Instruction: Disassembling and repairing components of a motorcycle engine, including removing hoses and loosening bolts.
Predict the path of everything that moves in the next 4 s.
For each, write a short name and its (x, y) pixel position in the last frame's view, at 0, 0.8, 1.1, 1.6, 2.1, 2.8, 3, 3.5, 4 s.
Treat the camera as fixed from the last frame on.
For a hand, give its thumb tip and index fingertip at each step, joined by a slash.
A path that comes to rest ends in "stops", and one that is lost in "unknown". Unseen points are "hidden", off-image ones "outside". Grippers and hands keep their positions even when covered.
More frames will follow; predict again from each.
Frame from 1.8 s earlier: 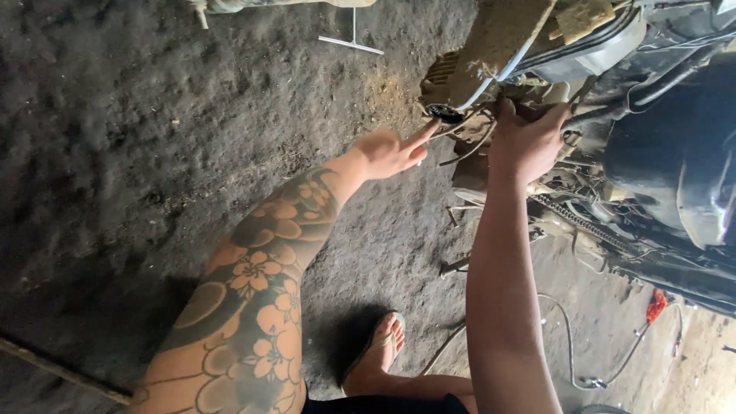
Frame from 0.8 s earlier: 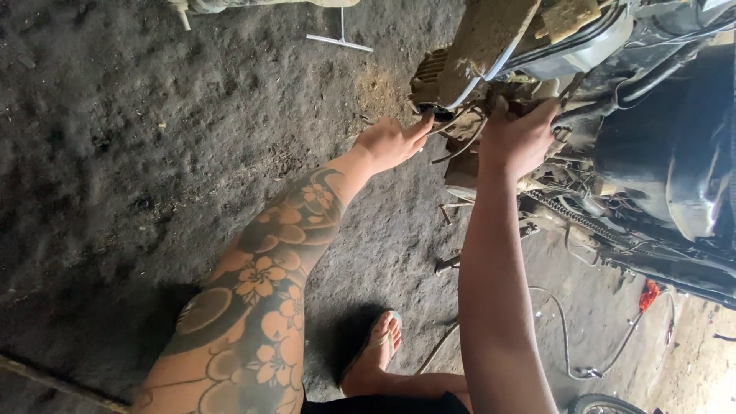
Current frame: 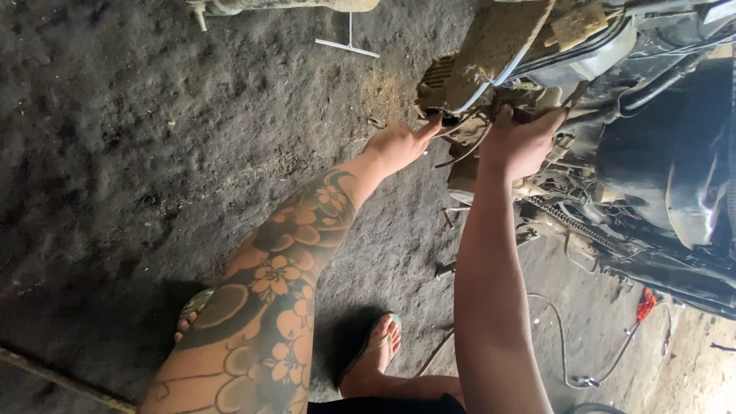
small metal wrench: (377, 124) (316, 171) (312, 180) (306, 186) (313, 194) (312, 192) (309, 195) (457, 218) (443, 232)
left hand: (410, 138)/(422, 129) (337, 193)/(343, 192) (327, 204)/(323, 210) (329, 212)/(323, 216) (335, 218)/(330, 220) (334, 219)/(330, 219) (333, 222)/(328, 221) (456, 228)/(461, 210) (501, 142)/(499, 147)
right hand: (508, 111)/(538, 114) (506, 108)/(537, 112) (509, 111)/(538, 114) (503, 105)/(529, 115) (505, 102)/(526, 111) (508, 105)/(513, 124) (506, 105)/(509, 122) (466, 220)/(474, 199) (440, 231)/(432, 240)

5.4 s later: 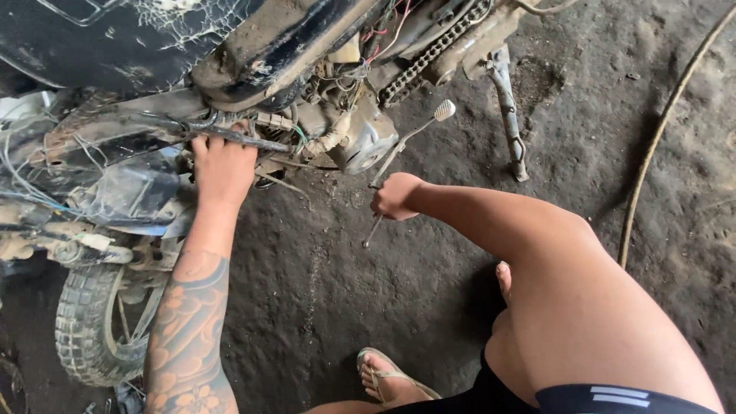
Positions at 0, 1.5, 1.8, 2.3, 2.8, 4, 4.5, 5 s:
left hand: (245, 147)/(248, 141) (242, 143)/(249, 154) (249, 137)/(254, 137) (236, 150)/(244, 158) (236, 150)/(242, 163) (246, 146)/(246, 159) stops
right hand: (390, 211)/(397, 208) (389, 212)/(390, 204) (381, 213)/(385, 206) (374, 215)/(383, 207) (375, 219)/(388, 209) (382, 215)/(389, 208) stops

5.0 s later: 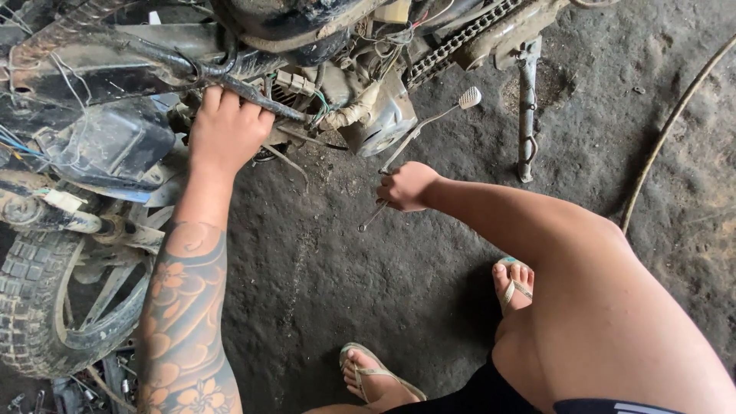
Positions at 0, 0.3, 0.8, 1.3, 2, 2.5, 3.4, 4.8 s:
small metal wrench: (377, 212) (377, 212) (375, 211) (377, 210) (375, 208) (357, 208) (288, 118) (278, 117)
left hand: (258, 103)/(257, 122) (258, 104)/(254, 122) (258, 107)/(253, 121) (259, 125)/(254, 123) (255, 116)/(253, 125) (255, 116)/(251, 123) (272, 147)/(258, 128) (277, 163)/(257, 142)
right hand: (387, 202)/(394, 195) (387, 202)/(395, 195) (388, 201)/(400, 196) (384, 206)/(389, 194) (384, 204)/(389, 194) (360, 207)/(375, 196) (273, 131)/(274, 152) (269, 141)/(270, 156)

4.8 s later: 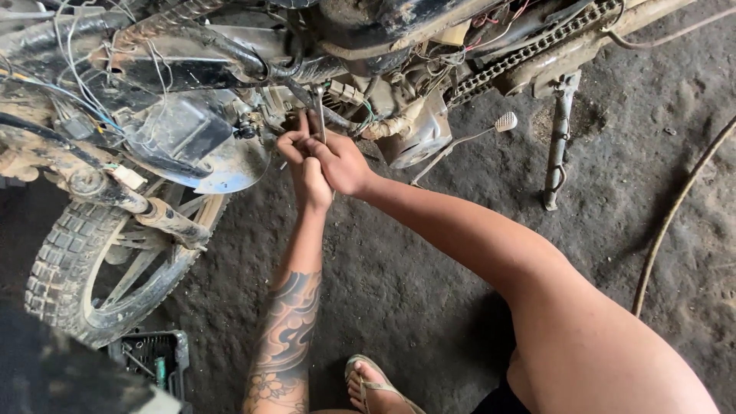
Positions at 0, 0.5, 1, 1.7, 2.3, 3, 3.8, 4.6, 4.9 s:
small metal wrench: (321, 118) (322, 120) (316, 120) (350, 174) (323, 163) (299, 158) (309, 143) (313, 136) (308, 139)
left hand: (315, 160)/(300, 139) (317, 156)/(300, 133) (313, 157)/(296, 132) (298, 163)/(292, 146) (289, 159)/(279, 134) (294, 187)/(298, 136) (296, 154)/(286, 131) (319, 149)/(298, 119) (326, 148)/(306, 122)
right hand: (310, 140)/(308, 154) (309, 140)/(308, 153) (307, 138)/(304, 154) (325, 145)/(313, 142) (313, 146)/(316, 138) (286, 153)/(298, 145) (304, 143)/(305, 139) (296, 149)/(304, 120) (300, 144)/(310, 123)

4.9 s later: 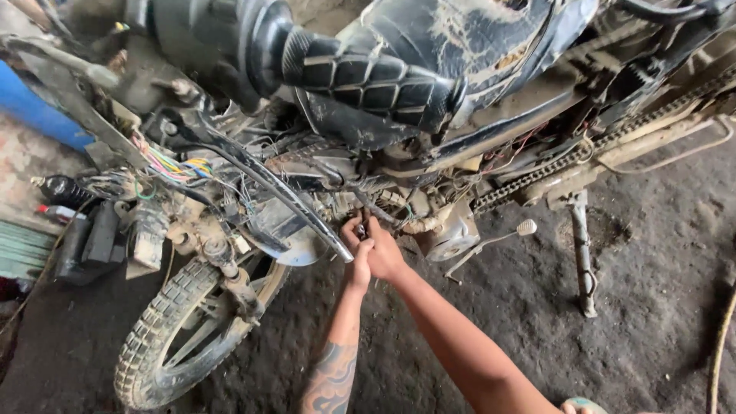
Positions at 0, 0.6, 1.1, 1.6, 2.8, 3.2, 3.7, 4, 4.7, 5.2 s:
small metal wrench: (361, 230) (366, 234) (364, 239) (361, 236) (369, 234) (371, 235) (373, 236) (364, 239) (375, 236) hidden
left hand: (374, 237)/(361, 218) (373, 241)/(353, 222) (372, 240)/(351, 218) (366, 246)/(356, 227) (366, 247)/(354, 234) (366, 248)/(353, 234) (370, 249)/(354, 231) (365, 247)/(348, 231) (373, 248)/(352, 229) (375, 246)/(355, 231)
right hand: (355, 233)/(364, 218) (364, 243)/(368, 235) (361, 245)/(360, 231) (361, 247)/(359, 237) (368, 246)/(363, 237) (367, 248)/(365, 239) (366, 250)/(365, 241) (358, 252)/(355, 242) (366, 251)/(368, 245) unknown

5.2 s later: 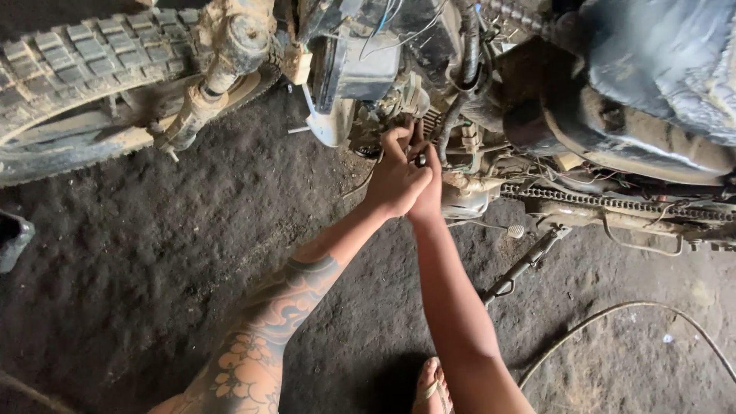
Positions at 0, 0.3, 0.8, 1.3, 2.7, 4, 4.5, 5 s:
left hand: (427, 174)/(408, 138) (430, 172)/(405, 135) (433, 175)/(407, 132) (436, 172)/(407, 124) (436, 172)/(403, 115) (441, 176)/(407, 114) stops

